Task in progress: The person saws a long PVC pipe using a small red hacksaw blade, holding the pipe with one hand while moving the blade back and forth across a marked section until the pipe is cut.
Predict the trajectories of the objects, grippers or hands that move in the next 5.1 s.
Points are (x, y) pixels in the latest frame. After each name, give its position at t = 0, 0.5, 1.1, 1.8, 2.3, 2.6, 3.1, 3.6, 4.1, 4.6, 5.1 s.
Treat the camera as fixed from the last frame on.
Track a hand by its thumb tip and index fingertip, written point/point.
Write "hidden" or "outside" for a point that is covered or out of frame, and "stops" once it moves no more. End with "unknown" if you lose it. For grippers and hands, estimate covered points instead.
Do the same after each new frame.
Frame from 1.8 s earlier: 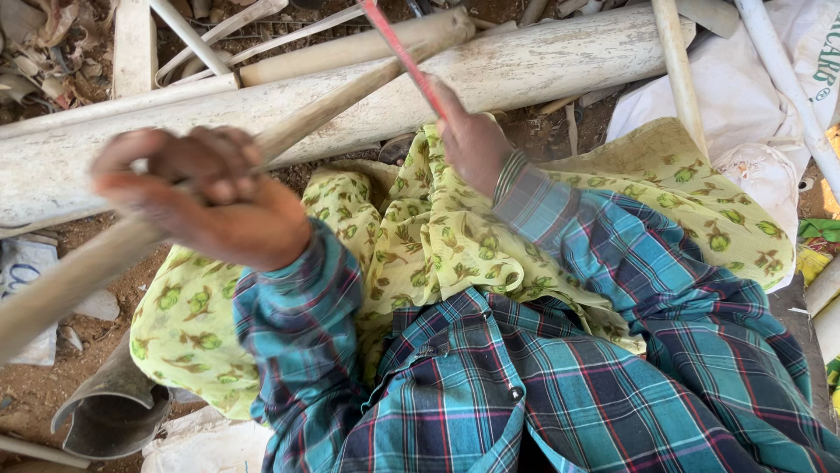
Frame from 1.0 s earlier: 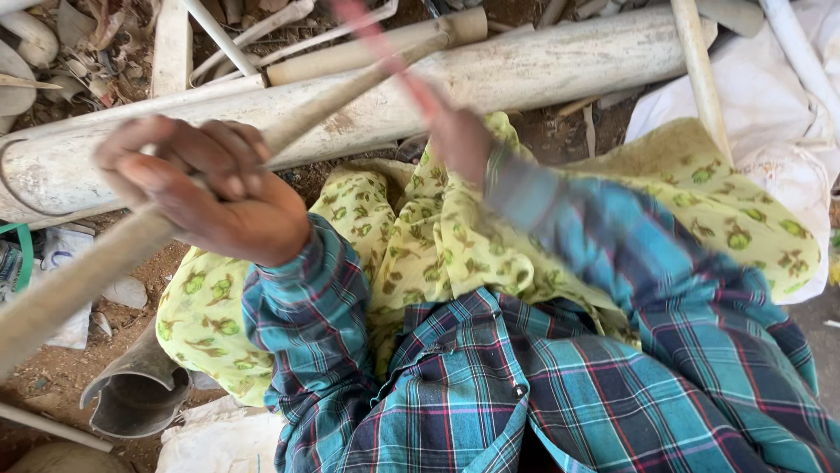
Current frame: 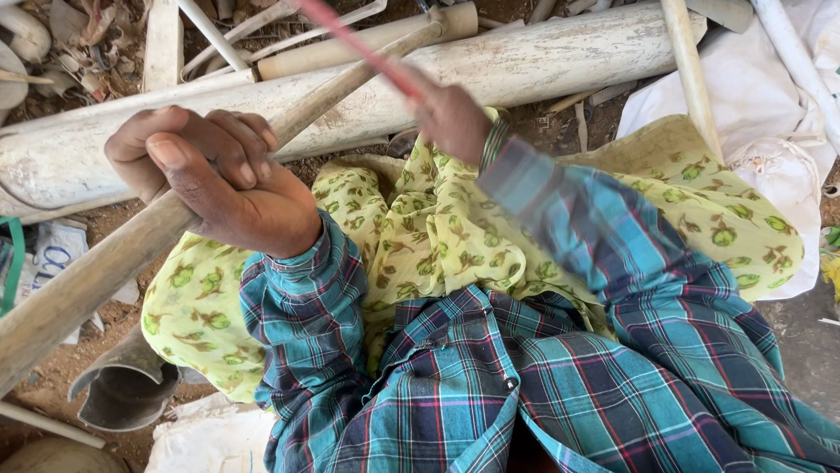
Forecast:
long thin dirty beige PVC pipe: (223, 176) (210, 135) (151, 158) (215, 127) (231, 147) (225, 157) (203, 167) (219, 175) (255, 185) (269, 171) (237, 178)
red hacksaw blade tool: (381, 63) (413, 36) (418, 71) (457, 9) (485, 55) (527, 17) (501, 123) (411, 119) (561, 19) (497, 62) (410, 41)
left hand: (161, 161)/(188, 133) (210, 60)/(222, 42) (139, 77)/(149, 58) (199, 61)/(219, 39) (156, 123)/(170, 107) (171, 121)/(187, 97) (94, 208)/(99, 160) (135, 184)/(157, 146) (183, 178)/(195, 140) (218, 144)/(248, 123) (177, 152)/(197, 126)
right hand: (408, 104)/(395, 58) (438, 78)/(430, 30) (449, 89)/(445, 73) (474, 56)/(477, 47) (525, 68)/(543, 77) (546, 48)/(541, 46) (440, 146)/(435, 141) (437, 146)/(426, 120) (569, 49)/(571, 55) (510, 105)/(519, 81) (455, 89)/(441, 72)

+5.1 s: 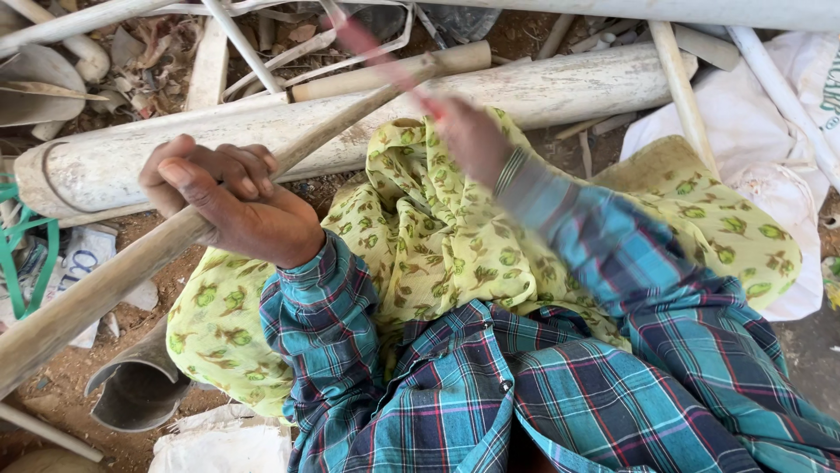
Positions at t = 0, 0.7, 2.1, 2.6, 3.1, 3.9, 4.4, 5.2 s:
long thin dirty beige PVC pipe: (230, 198) (223, 201) (202, 188) (203, 188) (205, 197) (188, 199) (163, 188) (137, 195)
red hacksaw blade tool: (400, 79) (450, 91) (362, 91) (364, 101) (426, 93) (387, 94) (416, 80) (388, 83)
left hand: (177, 175)/(196, 153) (172, 172)/(204, 157) (221, 120)/(242, 94) (205, 132)/(222, 118) (244, 121)/(260, 114) (231, 111)/(248, 96) (179, 123)/(201, 102) (210, 108)/(200, 90)
right hand: (442, 122)/(430, 106) (455, 123)/(452, 113) (399, 133)/(400, 126) (395, 142)/(396, 133) (427, 122)/(426, 107) (398, 148)/(396, 131) (426, 126)/(427, 99) (403, 124)/(402, 112)

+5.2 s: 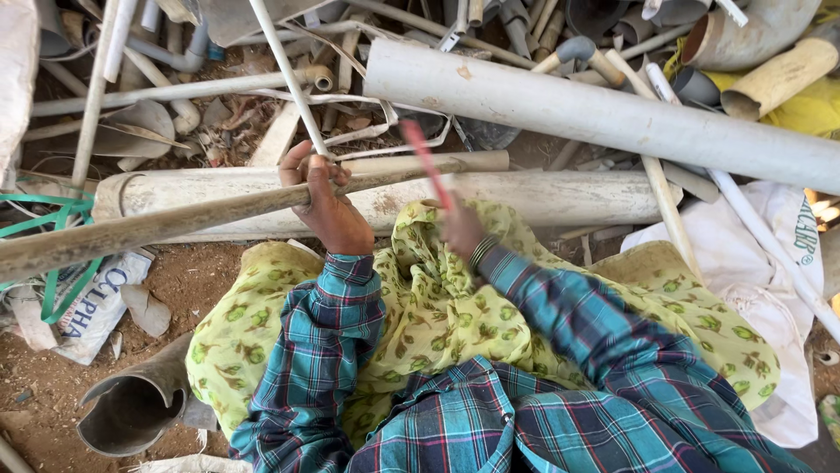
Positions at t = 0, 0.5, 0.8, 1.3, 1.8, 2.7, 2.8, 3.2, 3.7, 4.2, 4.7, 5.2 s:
long thin dirty beige PVC pipe: (236, 208) (226, 204) (241, 194) (243, 196) (247, 185) (256, 189) (253, 189) (252, 190) (250, 192) (253, 190) (257, 188) (261, 189)
red hacksaw blade tool: (432, 176) (462, 174) (407, 182) (440, 171) (461, 170) (463, 173) (430, 169) (438, 177) (394, 195) (426, 171) (457, 173) (451, 174)
left hand: (312, 158)/(309, 146) (287, 156)/(293, 149) (305, 150)/(310, 144) (283, 153)/(287, 147) (301, 150)/(291, 141) (319, 152)/(308, 146) (330, 151)/(320, 140) (340, 150)/(330, 136) (353, 154)/(310, 122) (348, 154)/(309, 122) (332, 152)/(314, 127) (311, 153)/(311, 142)
right hand: (438, 209)/(438, 200) (461, 204)/(462, 191) (426, 217)/(425, 212) (446, 204)/(448, 197) (460, 204)/(463, 184) (464, 193)/(460, 198) (442, 209)/(442, 202) (444, 212)/(441, 203) (418, 224)/(412, 218) (428, 211)/(423, 205) (451, 200)/(448, 194) (453, 208)/(450, 196)

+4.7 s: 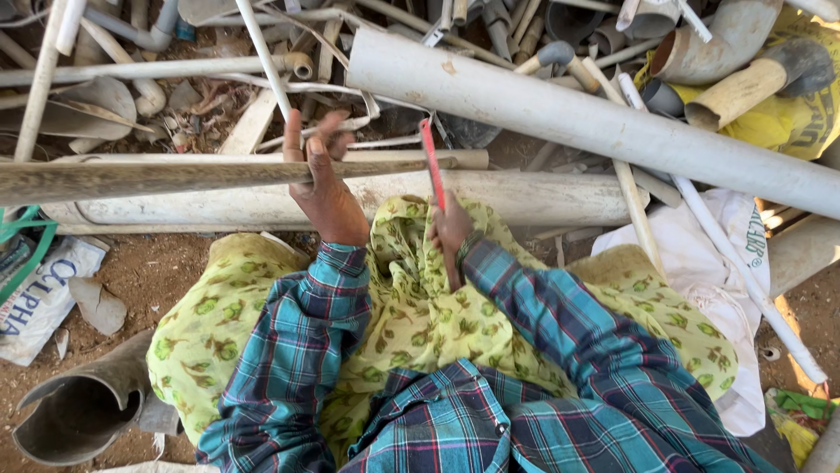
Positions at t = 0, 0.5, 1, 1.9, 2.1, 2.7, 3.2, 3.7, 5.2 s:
long thin dirty beige PVC pipe: (230, 175) (234, 176) (252, 172) (247, 177) (250, 179) (227, 179) (222, 179) (221, 174) (224, 160)
red hacksaw blade tool: (436, 179) (429, 180) (401, 177) (401, 172) (432, 170) (445, 176) (440, 175) (427, 168) (381, 171)
left hand: (316, 144)/(298, 116) (294, 143)/(293, 132) (303, 140)/(299, 128) (312, 144)/(311, 135) (297, 145)/(295, 134) (306, 143)/(303, 134) (311, 143)/(308, 135) (314, 142)/(313, 130) (306, 142)/(296, 130)
right hand: (429, 205)/(425, 199) (429, 214)/(427, 201) (415, 214)/(410, 212) (414, 210)/(411, 204) (437, 197)/(439, 187) (445, 199)/(443, 191) (439, 203)/(439, 192) (430, 196)/(429, 187) (400, 213)/(397, 208)

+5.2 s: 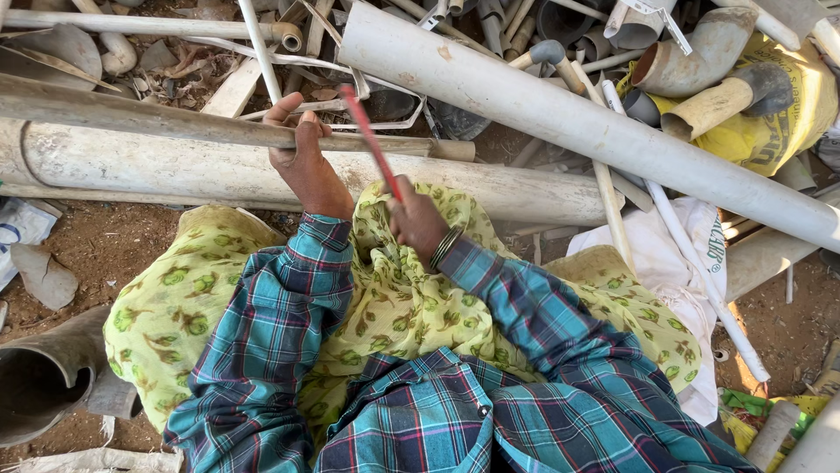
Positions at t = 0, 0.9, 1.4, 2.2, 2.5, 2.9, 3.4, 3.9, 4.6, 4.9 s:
long thin dirty beige PVC pipe: (223, 129) (218, 131) (208, 129) (196, 126) (208, 134) (218, 128) (221, 134) (216, 143) (217, 142) (224, 147)
red hacksaw blade tool: (379, 158) (390, 155) (383, 164) (430, 173) (407, 156) (393, 156) (401, 152) (407, 153) (423, 158) (422, 156)
left hand: (310, 119)/(300, 105) (334, 127)/(327, 115) (337, 133)/(333, 118) (316, 123)/(309, 110) (317, 122)/(310, 111) (338, 114)/(341, 111) (336, 116)/(341, 111) (327, 121)/(329, 113) (318, 115)/(317, 107) (307, 118)/(306, 109)
right hand: (396, 202)/(393, 197) (400, 212)/(401, 194) (400, 208)/(396, 200) (425, 202)/(425, 194) (414, 196)/(414, 188) (401, 194)/(400, 187) (408, 192)/(407, 181) (414, 193)/(415, 181) (427, 199)/(434, 180) (421, 196)/(424, 180)

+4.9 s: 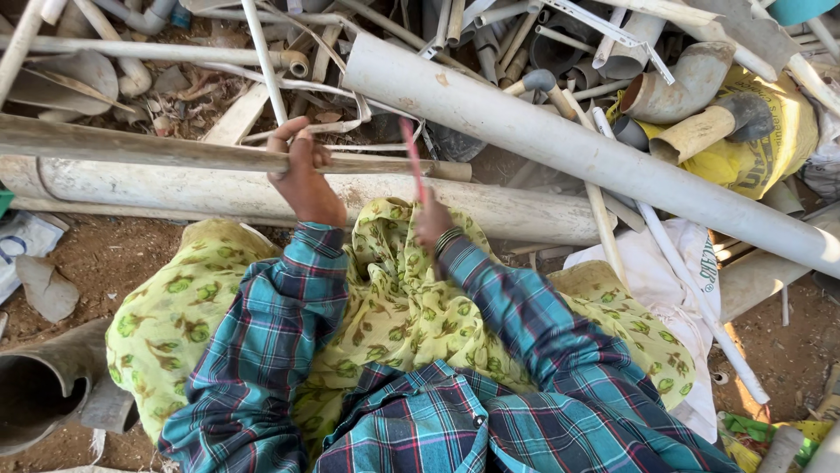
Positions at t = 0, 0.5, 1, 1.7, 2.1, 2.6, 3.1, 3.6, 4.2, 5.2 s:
long thin dirty beige PVC pipe: (223, 156) (223, 159) (221, 144) (222, 137) (220, 141) (215, 142) (215, 142) (215, 151) (206, 140) (215, 132)
red hacksaw blade tool: (416, 168) (421, 174) (417, 175) (405, 179) (423, 178) (427, 178) (426, 181) (421, 179) (401, 172) (396, 166)
left hand: (305, 129)/(304, 120) (297, 131)/(294, 123) (297, 130)/(282, 115) (306, 125)/(307, 115) (289, 125)/(288, 119) (298, 127)/(294, 118) (304, 127)/(296, 118) (299, 133)/(295, 123) (324, 134)/(320, 125) (338, 132)/(341, 124)

